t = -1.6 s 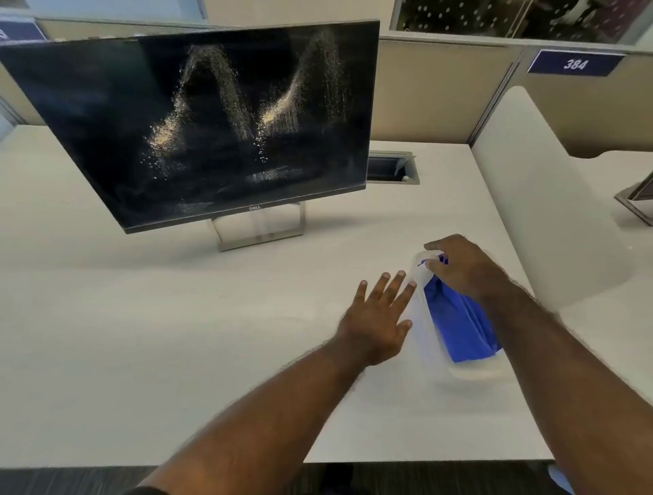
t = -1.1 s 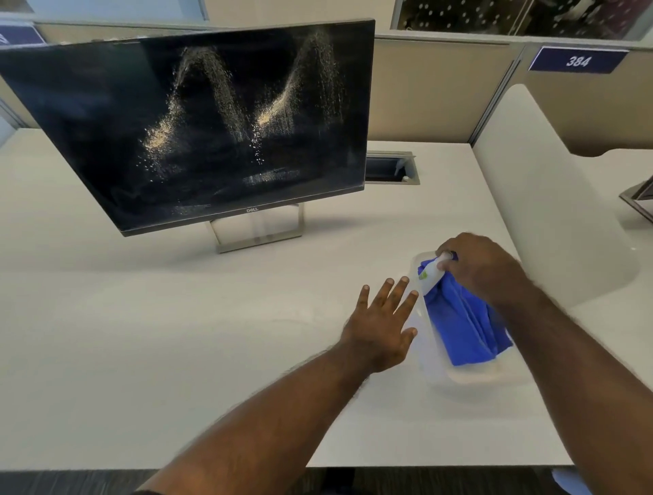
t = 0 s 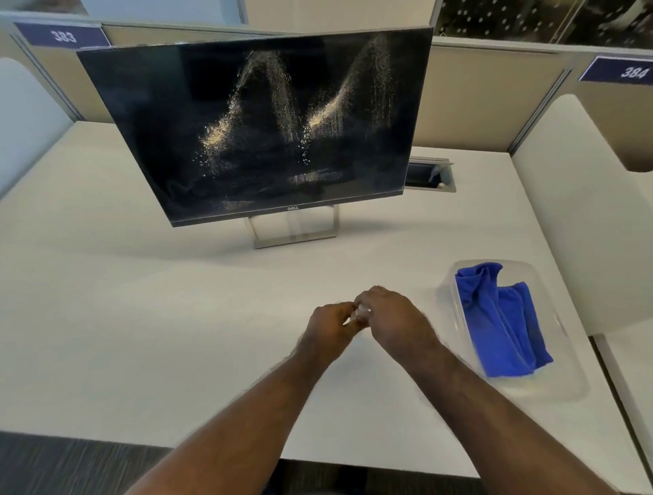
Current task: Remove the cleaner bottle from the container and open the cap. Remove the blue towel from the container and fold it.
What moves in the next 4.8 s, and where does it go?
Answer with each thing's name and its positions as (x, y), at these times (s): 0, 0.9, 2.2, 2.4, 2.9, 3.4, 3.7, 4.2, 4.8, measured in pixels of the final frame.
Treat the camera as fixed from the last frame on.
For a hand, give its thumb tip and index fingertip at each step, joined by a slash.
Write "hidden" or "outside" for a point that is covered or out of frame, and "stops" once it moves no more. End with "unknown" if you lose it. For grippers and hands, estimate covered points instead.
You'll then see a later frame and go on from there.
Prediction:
blue microfiber towel: (501, 320) (501, 320) (501, 320) (509, 311) (527, 310) (491, 249) (343, 255) (286, 315) (279, 330)
left hand: (369, 314)/(363, 326) (371, 324)/(356, 290) (473, 350)/(469, 310) (473, 349)/(468, 308) (480, 326)/(472, 285) (397, 235)/(400, 228) (301, 229)/(320, 248) (287, 307)/(292, 299) (270, 316)/(258, 293)
right hand: (367, 310)/(358, 312) (391, 328)/(385, 313) (461, 334)/(488, 294) (474, 334)/(486, 295) (526, 301)/(509, 297) (511, 233)/(483, 223) (372, 231)/(359, 234) (295, 356)/(305, 312) (279, 370)/(302, 328)

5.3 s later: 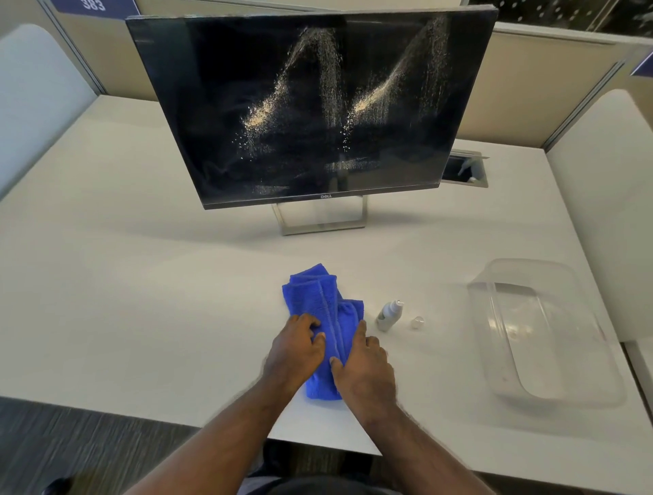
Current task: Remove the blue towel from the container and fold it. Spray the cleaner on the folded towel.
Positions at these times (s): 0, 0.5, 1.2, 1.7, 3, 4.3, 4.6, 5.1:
small white spray bottle: (389, 315) (389, 315) (389, 315) (389, 315) (389, 315) (384, 307) (335, 303) hidden
blue microfiber towel: (324, 327) (324, 326) (323, 327) (286, 332) (293, 318) (324, 341) stops
left hand: (318, 330)/(317, 324) (317, 325)/(316, 329) (314, 326)/(318, 333) (260, 332)/(263, 326) (266, 326)/(276, 303) (315, 351)/(304, 312) (310, 336)/(292, 300) (308, 332)/(289, 297)
right hand: (334, 352)/(365, 316) (328, 347)/(343, 319) (323, 343)/(334, 340) (304, 335)/(304, 313) (292, 359)/(288, 326) (375, 308)/(382, 289) (330, 315)/(328, 276) (327, 325)/(322, 292)

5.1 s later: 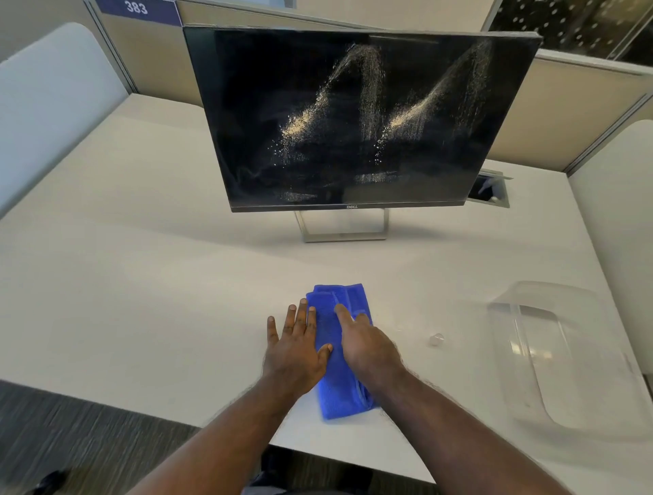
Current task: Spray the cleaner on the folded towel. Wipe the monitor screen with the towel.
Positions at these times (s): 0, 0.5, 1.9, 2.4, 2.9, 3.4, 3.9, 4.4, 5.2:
small white spray bottle: hidden hidden hidden (335, 300) (474, 312) (473, 328) hidden hidden hidden
blue microfiber towel: (340, 352) (340, 352) (340, 352) (340, 352) (348, 351) (359, 348) (393, 293) (391, 197) (292, 70)
left hand: (328, 341)/(309, 304) (326, 339)/(308, 303) (324, 338)/(306, 303) (320, 335)/(304, 304) (338, 341)/(307, 320) (357, 329)/(354, 320) (378, 269)/(375, 240) (324, 183)/(312, 155) (176, 29)/(209, 26)
right hand: (347, 335)/(342, 302) (335, 335)/(331, 304) (330, 334)/(328, 310) (341, 306)/(331, 285) (467, 308)/(475, 298) (465, 324)/(471, 308) (461, 265)/(472, 223) (382, 196)/(393, 181) (270, 108)/(273, 85)

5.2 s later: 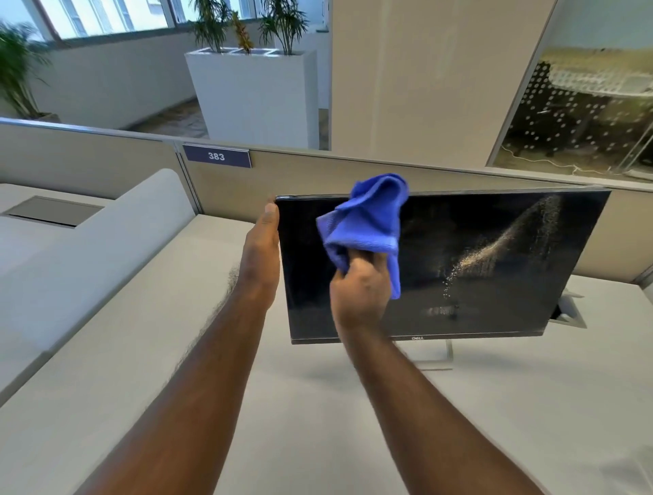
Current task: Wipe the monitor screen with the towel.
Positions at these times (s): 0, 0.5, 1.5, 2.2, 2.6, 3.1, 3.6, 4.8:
blue microfiber towel: (367, 227) (325, 218) (372, 241) (364, 236) (547, 223) (448, 227) (595, 221) (533, 253)
left hand: (272, 206)/(301, 203) (269, 208)/(297, 206) (276, 209)/(303, 204) (320, 216)/(303, 187) (369, 220)/(346, 186) (401, 226)/(397, 182) (435, 219)/(415, 181) (428, 227)/(431, 178)
right hand: (345, 259)/(348, 237) (316, 239)/(309, 212) (362, 261)/(358, 234) (349, 257)/(349, 225) (515, 263)/(519, 236) (434, 251)/(438, 219) (555, 256)/(556, 239) (504, 283)/(506, 261)

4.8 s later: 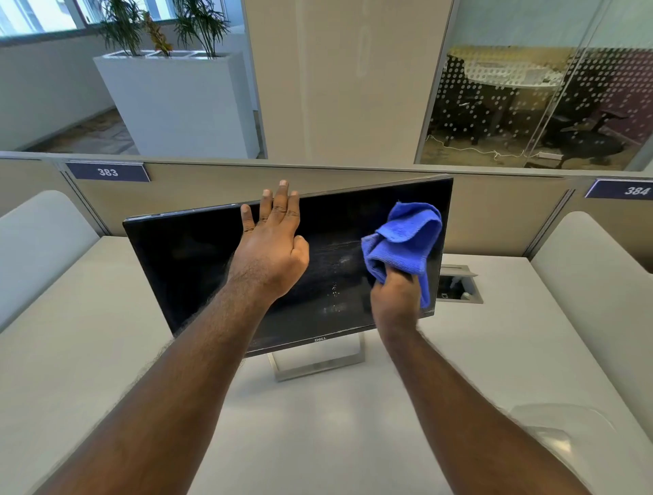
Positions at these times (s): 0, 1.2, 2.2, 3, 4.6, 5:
blue microfiber towel: (404, 245) (358, 243) (315, 262) (232, 358) (367, 285) (300, 290)
left hand: (293, 233)/(289, 184) (164, 258)/(142, 208) (149, 268)/(120, 218) (150, 279)/(130, 237) (217, 247)/(197, 202) (236, 244)/(215, 202)
right hand: (385, 277)/(386, 255) (335, 276)/(337, 256) (304, 291)/(311, 263) (230, 373)/(215, 343) (355, 311)/(367, 286) (298, 313)/(315, 281)

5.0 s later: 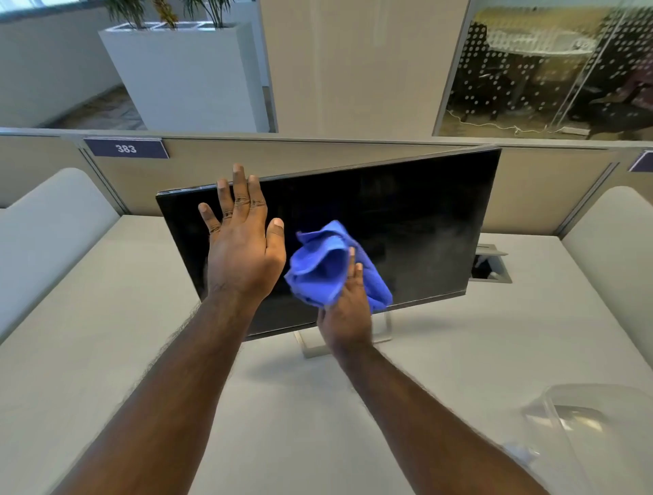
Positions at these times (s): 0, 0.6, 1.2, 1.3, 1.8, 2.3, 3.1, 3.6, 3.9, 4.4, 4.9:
blue microfiber towel: (332, 267) (482, 249) (490, 151) (484, 178) (407, 287) (419, 286) (326, 273) (320, 306) (337, 280) (368, 231) (248, 304)
left hand: (272, 219)/(249, 174) (306, 215)/(284, 171) (329, 204)/(307, 159) (330, 204)/(308, 159) (330, 208)/(309, 161) (310, 213)/(290, 165) (239, 228)/(213, 185) (208, 234)/(179, 187) unknown
right hand: (330, 291)/(347, 259) (449, 277)/(445, 261) (467, 191)/(470, 163) (457, 218)/(452, 199) (388, 299)/(389, 307) (416, 294)/(408, 288) (316, 287)/(313, 262) (313, 322)/(310, 292) unknown

